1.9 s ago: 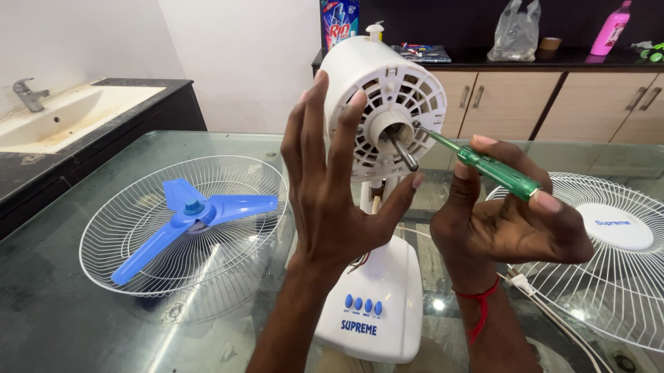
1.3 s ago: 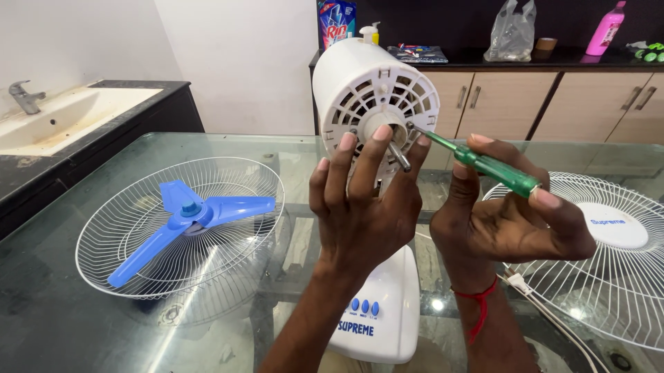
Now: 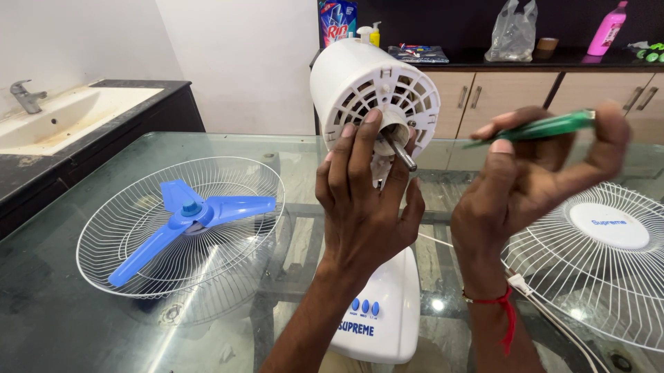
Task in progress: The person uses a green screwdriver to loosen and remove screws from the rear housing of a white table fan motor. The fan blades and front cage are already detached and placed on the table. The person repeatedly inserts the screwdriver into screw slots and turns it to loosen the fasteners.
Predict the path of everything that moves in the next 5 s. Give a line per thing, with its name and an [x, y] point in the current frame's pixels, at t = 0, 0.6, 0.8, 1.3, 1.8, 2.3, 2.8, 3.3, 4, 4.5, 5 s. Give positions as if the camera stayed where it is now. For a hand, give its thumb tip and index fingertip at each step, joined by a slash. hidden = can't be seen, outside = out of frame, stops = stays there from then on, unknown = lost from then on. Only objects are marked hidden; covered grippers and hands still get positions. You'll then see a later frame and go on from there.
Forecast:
green screwdriver: [537, 130] [454, 164] [449, 176] [440, 177] [441, 175] [463, 178] [522, 170] [500, 195] [463, 196] [398, 251] [328, 267]
white table fan body: [378, 155] [378, 158] [380, 157] [381, 158] [382, 157] [383, 156] [382, 171] stops
small metal screw: [412, 124] [414, 127] [414, 126] [420, 125] [427, 124] [434, 123] [448, 167] hidden hidden [258, 282] hidden
left hand: [411, 177]/[400, 153] [398, 179]/[395, 156] [381, 176]/[382, 160] [354, 162]/[356, 152] [347, 159]/[346, 148] [346, 158]/[345, 148] [404, 194]/[385, 154] [411, 209]/[407, 189] [258, 221]/[260, 218] [251, 270]/[246, 269] [262, 272]/[259, 271]
right hand: [496, 148]/[552, 139] [408, 139]/[423, 130] [410, 138]/[426, 123] [412, 134]/[422, 120] [412, 132]/[427, 125] [431, 129]/[444, 125] [462, 162]/[453, 161] [437, 192]/[430, 186] [409, 182]/[426, 177] [364, 262]/[368, 244] [312, 290]/[310, 268]

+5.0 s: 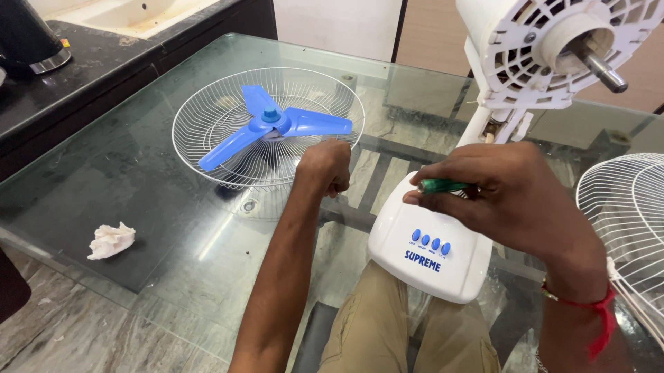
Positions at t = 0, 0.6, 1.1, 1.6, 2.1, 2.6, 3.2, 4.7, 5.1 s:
green screwdriver: [442, 186] [444, 184] [450, 180] [518, 149] outside outside outside outside outside
white table fan body: [502, 108] [502, 108] [502, 108] [502, 108] [519, 88] [528, 80] [528, 82] [513, 83] [517, 80]
left hand: [336, 188]/[334, 186] [334, 190]/[332, 187] [338, 184]/[335, 184] [396, 127]/[393, 123] [502, 83]/[497, 19] [540, 68]/[498, 17] [543, 77]/[492, 17] [581, 77]/[523, 78] [583, 75]/[525, 75]
right hand: [418, 206]/[419, 183] [425, 202]/[423, 177] [428, 197]/[426, 170] [469, 153]/[481, 129] outside outside outside outside outside

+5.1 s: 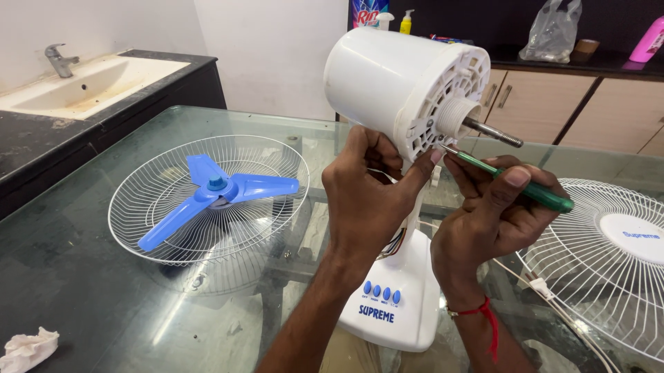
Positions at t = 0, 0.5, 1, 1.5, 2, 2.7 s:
left hand: [437, 154]/[397, 156] [436, 155]/[396, 157] [438, 155]/[398, 156] [439, 155]/[399, 156] [436, 148]/[394, 130] [423, 148]/[393, 122]
right hand: [517, 179]/[520, 171] [515, 180]/[524, 173] [512, 179]/[525, 174] [509, 167]/[570, 178] [532, 185]/[567, 176] [524, 174]/[564, 167]

